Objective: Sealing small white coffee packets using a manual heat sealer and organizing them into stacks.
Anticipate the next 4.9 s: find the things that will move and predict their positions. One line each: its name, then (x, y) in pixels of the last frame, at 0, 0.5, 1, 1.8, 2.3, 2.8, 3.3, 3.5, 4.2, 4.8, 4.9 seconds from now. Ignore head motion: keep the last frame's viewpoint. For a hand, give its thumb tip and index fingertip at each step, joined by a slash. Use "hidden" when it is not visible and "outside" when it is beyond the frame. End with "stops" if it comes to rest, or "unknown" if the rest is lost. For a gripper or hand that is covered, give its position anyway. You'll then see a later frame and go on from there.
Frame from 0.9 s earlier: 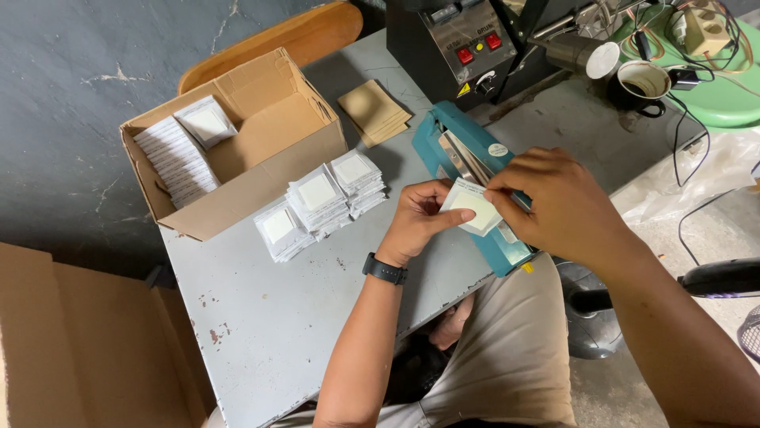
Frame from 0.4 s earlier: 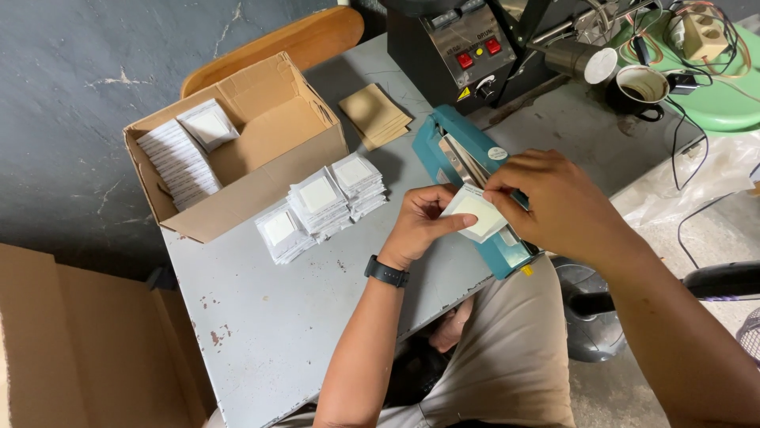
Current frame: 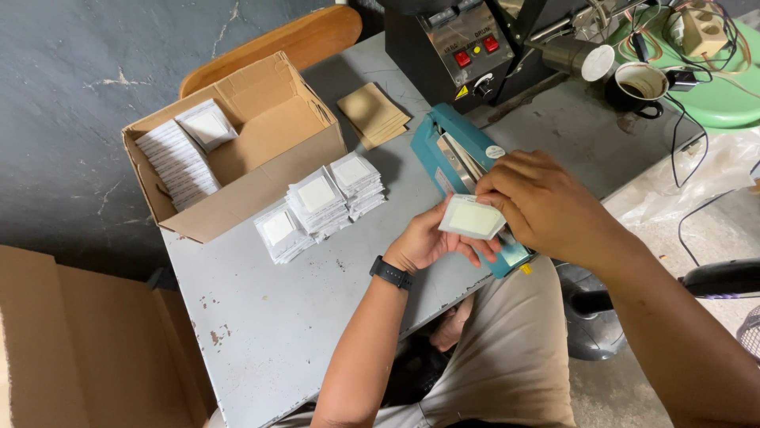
small white coffee packet: (471, 218) (459, 198) (464, 202) stops
teal heat sealer lever: (493, 157) (493, 157) (493, 163) (489, 173) stops
left hand: (451, 198)/(498, 221) (453, 203)/(452, 188) (462, 202)/(462, 188) (463, 202)/(457, 185) (463, 202)/(455, 188) (462, 202)/(454, 189) stops
right hand: (484, 195)/(487, 202) (512, 174)/(510, 156) (509, 186)/(501, 164) (504, 194)/(499, 180) (504, 195)/(499, 184) (504, 196)/(499, 184) (502, 199)/(498, 186) (502, 201)/(497, 186) (502, 204)/(498, 189) stops

